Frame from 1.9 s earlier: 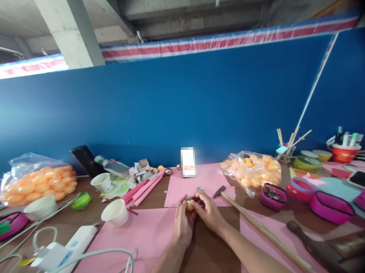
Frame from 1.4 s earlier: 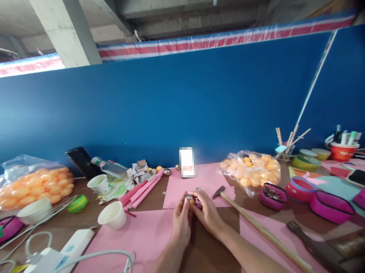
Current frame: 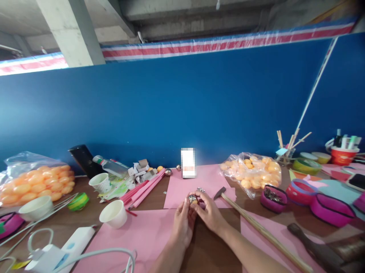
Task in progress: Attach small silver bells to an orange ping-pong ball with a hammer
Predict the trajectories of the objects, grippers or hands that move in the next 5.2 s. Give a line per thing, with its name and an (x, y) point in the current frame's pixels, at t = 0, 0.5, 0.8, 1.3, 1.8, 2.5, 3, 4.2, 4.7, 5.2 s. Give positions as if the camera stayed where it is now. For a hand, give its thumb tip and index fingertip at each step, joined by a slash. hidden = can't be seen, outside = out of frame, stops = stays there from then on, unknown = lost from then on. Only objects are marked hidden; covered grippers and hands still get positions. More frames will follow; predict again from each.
left hand: (189, 199)/(193, 197) (190, 199)/(195, 199) (189, 199)/(195, 197) (190, 200)/(195, 200) (184, 199)/(187, 196) (185, 199)/(188, 195) (186, 200)/(189, 194) (190, 200)/(189, 195) (189, 200)/(190, 197) (186, 200)/(186, 193)
right hand: (194, 204)/(191, 194) (195, 203)/(191, 192) (193, 207)/(188, 195) (194, 205)/(190, 194) (204, 195)/(200, 186) (210, 198)/(205, 197) (209, 198)/(206, 200) (205, 199)/(201, 197) (201, 198)/(198, 200) (201, 198)/(198, 197)

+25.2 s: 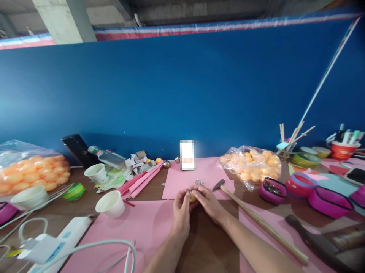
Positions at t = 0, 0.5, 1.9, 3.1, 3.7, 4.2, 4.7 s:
orange ping-pong ball with silver bells: (191, 196) (191, 195) (184, 192) stops
pile of small silver bells: (199, 183) (199, 183) (199, 183) hidden (197, 197) (199, 194) (199, 195)
right hand: (195, 190)/(189, 188) (196, 188)/(190, 187) (205, 188)/(199, 182) (200, 192)/(197, 193) (199, 193)/(198, 197) (202, 188)/(198, 188) (203, 189)/(200, 191)

